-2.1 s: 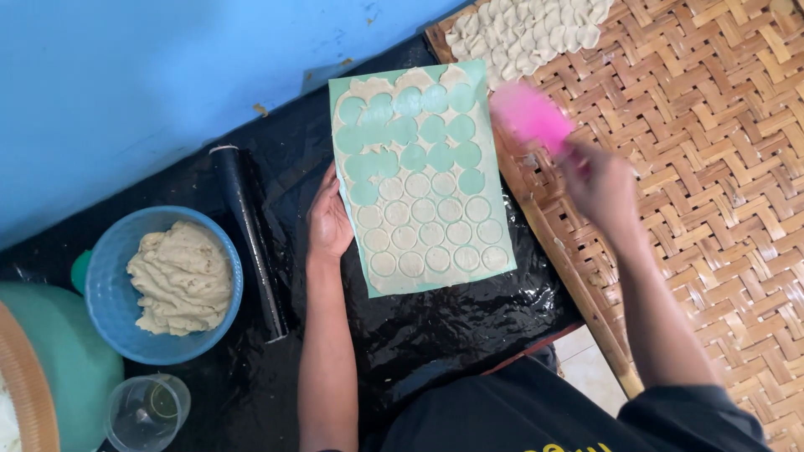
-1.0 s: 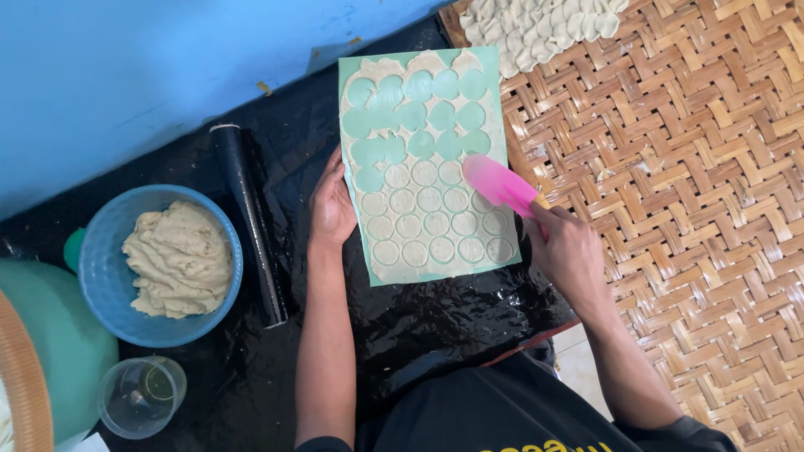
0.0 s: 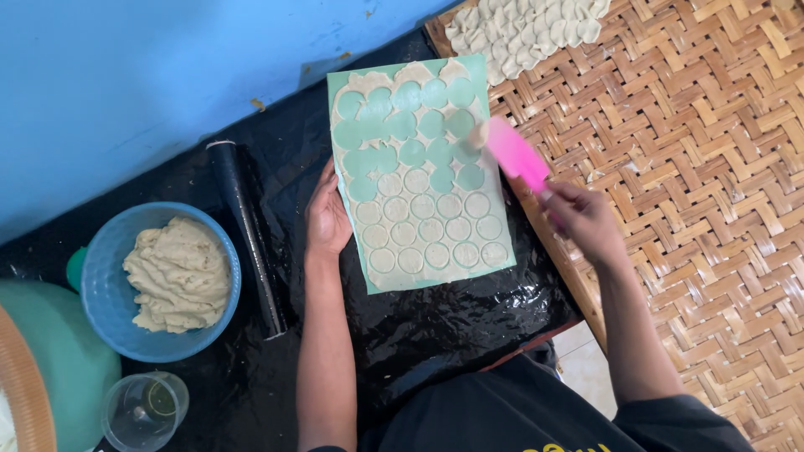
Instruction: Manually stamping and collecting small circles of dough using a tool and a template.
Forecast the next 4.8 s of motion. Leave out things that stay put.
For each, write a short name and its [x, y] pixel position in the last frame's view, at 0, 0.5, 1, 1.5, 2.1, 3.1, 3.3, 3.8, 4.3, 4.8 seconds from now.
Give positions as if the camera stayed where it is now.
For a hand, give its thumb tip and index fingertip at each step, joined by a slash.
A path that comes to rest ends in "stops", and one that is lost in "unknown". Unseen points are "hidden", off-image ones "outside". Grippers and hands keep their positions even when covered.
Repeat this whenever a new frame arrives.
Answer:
pink spatula: [519, 156] [646, 41] [644, 56] [540, 105] [441, 189] [427, 193] [450, 168] [633, 43] outside outside
small dough circle: [479, 134] [614, 5] [601, 21] [601, 21] [601, 21] [601, 21] [601, 21] hidden hidden hidden
small dough circle: [389, 185] [389, 185] [389, 185] [389, 185] [389, 185] [380, 182] [405, 155] [601, 12] outside outside
right hand: [545, 196]/[538, 192] [646, 79]/[637, 84] [646, 89]/[647, 93] [560, 145]/[564, 134] [469, 221]/[472, 204] [462, 224]/[462, 209] [482, 206]/[478, 194] [636, 80]/[632, 80] outside outside

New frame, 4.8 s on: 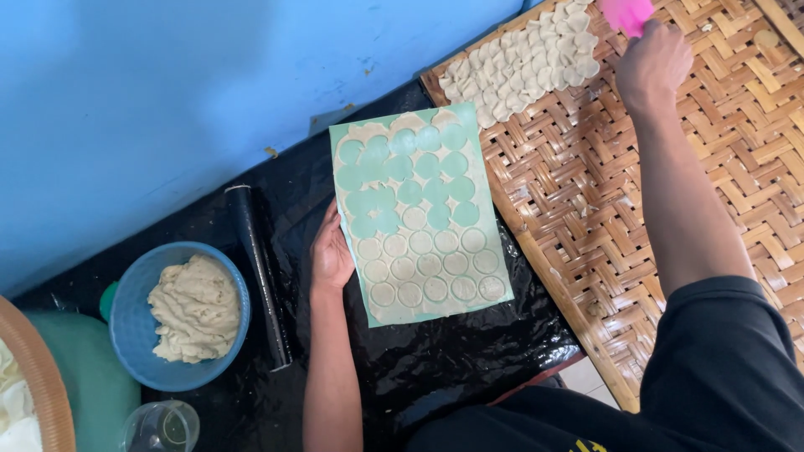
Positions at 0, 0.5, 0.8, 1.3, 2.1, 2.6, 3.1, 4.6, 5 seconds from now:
pink spatula: [629, 14] [461, 165] [418, 241] [412, 247] [412, 243] [595, 69] [620, 19] [462, 222] [464, 215]
small dough circle: [369, 249] [369, 249] [369, 249] [369, 249] [371, 236] [566, 45] [584, 11] hidden hidden
right hand: [643, 40]/[646, 31] [493, 197]/[496, 183] [451, 268]/[451, 252] [444, 275]/[443, 259] [445, 273]/[441, 259] [601, 107]/[599, 109] [625, 43]/[622, 52] [485, 253]/[490, 238] [486, 247]/[492, 233]

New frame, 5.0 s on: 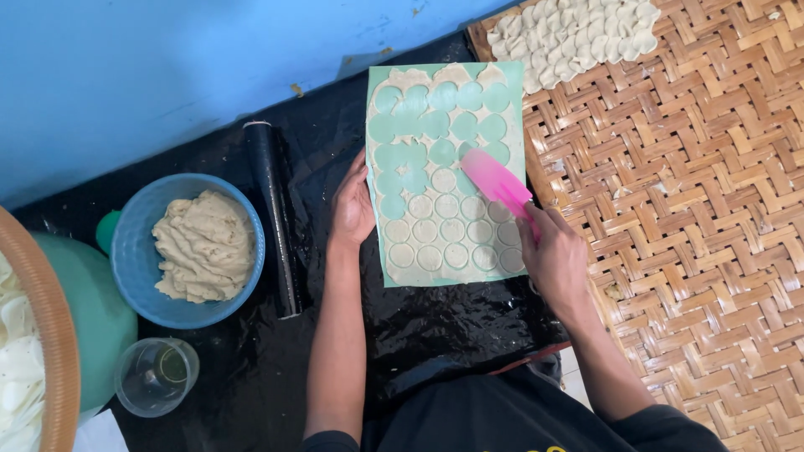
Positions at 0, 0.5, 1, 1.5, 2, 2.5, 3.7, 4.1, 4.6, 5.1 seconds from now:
pink spatula: [500, 183] [492, 191] [488, 185] [688, 50] [696, 12] [711, 13] [465, 209] [461, 210] [518, 155] [702, 26]
small dough circle: [443, 180] [443, 180] [446, 170] [658, 16] outside hidden hidden hidden hidden hidden
small dough circle: [420, 206] [420, 206] [420, 206] [420, 206] [420, 206] [420, 206] [420, 206] [418, 201] [477, 134] outside
right hand: [520, 219]/[527, 205] [514, 225]/[520, 210] [518, 221]/[511, 212] [687, 94]/[681, 95] [697, 47]/[692, 50] [714, 54]/[720, 47] [492, 241]/[493, 225] [489, 240]/[492, 223] [544, 199]/[538, 197] [695, 66]/[695, 66]

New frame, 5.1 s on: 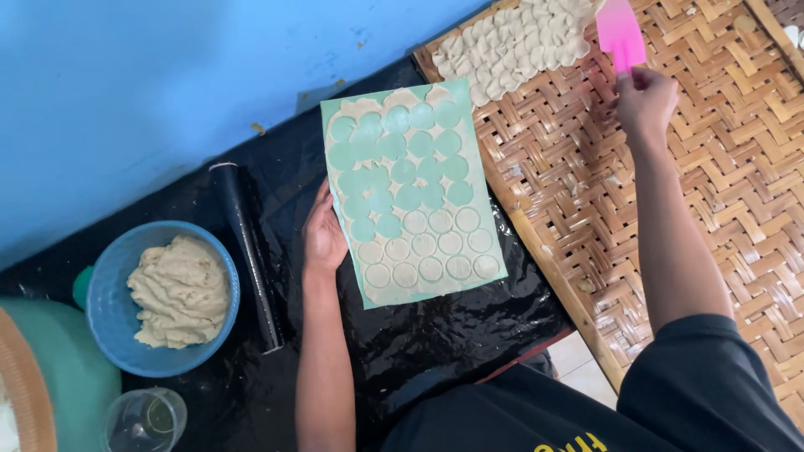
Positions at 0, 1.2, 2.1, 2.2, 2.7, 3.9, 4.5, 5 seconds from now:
pink spatula: [622, 38] [545, 147] [503, 206] [499, 204] [489, 203] [627, 56] [513, 166] [488, 214]
green sheet with stamped dough: [412, 195] [409, 192] [387, 165] stops
small dough circle: [466, 220] [466, 220] [466, 220] [466, 220] [449, 189] [591, 28] [591, 28] hidden
left hand: [328, 197]/[338, 170] [325, 188]/[343, 177] [306, 178]/[330, 159] [305, 178]/[330, 159] [305, 178]/[330, 160] [309, 175]/[330, 156] [305, 173]/[329, 156] [302, 176]/[326, 156]
right hand: [622, 73]/[623, 73] [560, 189]/[565, 176] [525, 243]/[527, 226] [521, 242]/[525, 225] [516, 244]/[516, 231] [631, 90]/[635, 87] [538, 201]/[543, 188] [514, 247]/[519, 232]

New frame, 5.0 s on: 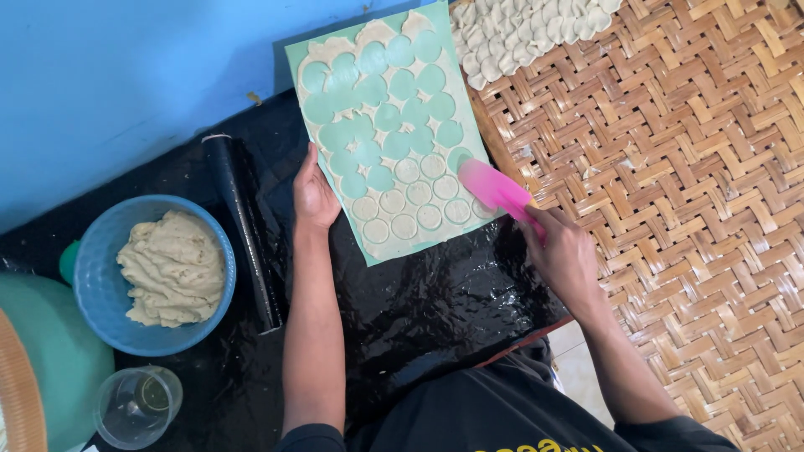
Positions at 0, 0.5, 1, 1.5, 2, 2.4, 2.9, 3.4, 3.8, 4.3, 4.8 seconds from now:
pink spatula: [498, 191] [494, 193] [488, 197] [529, 154] [654, 36] [655, 49] [610, 91] [531, 194] [528, 193] [517, 193] [616, 95]
small dough circle: [446, 187] [446, 187] [448, 187] [496, 131] outside [627, 19] stops
small dough circle: [482, 187] [482, 187] [482, 187] [482, 187] [482, 187] [482, 187] [482, 187] [482, 187] [482, 187] [481, 173] [590, 62]
right hand: [523, 225]/[529, 210] [522, 225]/[526, 210] [520, 227]/[524, 213] [555, 197]/[549, 190] [654, 72]/[648, 76] [657, 83]/[657, 86] [621, 135]/[627, 125] [553, 229]/[558, 218] [549, 229]/[554, 218] [543, 234]/[540, 225] [623, 142]/[618, 139]

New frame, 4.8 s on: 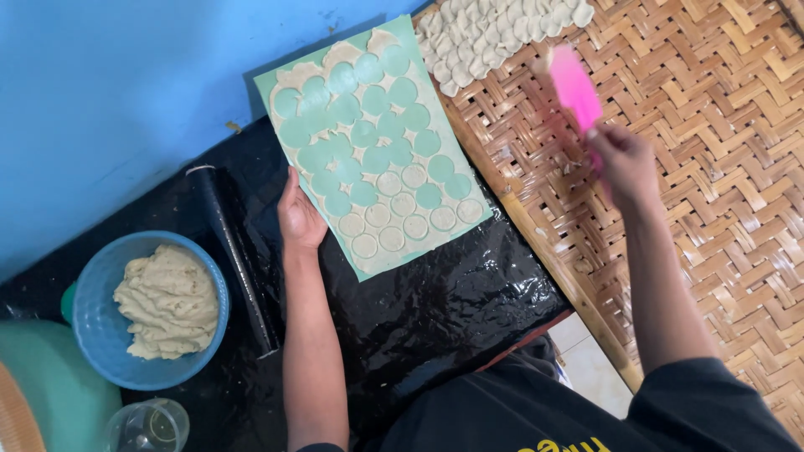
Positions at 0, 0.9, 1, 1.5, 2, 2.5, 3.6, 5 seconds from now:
pink spatula: [577, 90] [624, 26] [628, 22] [512, 153] [516, 214] [519, 215] [567, 85] outside
small dough circle: [543, 64] [587, 3] [587, 3] hidden hidden hidden hidden hidden
small dough circle: [469, 211] [469, 211] [469, 211] [469, 211] [469, 211] [469, 211] [529, 61] hidden
right hand: [589, 135]/[585, 132] [629, 64]/[633, 63] [635, 62]/[639, 53] [546, 184]/[548, 169] [543, 245]/[550, 233] [544, 247]/[550, 236] [591, 127]/[582, 130] outside

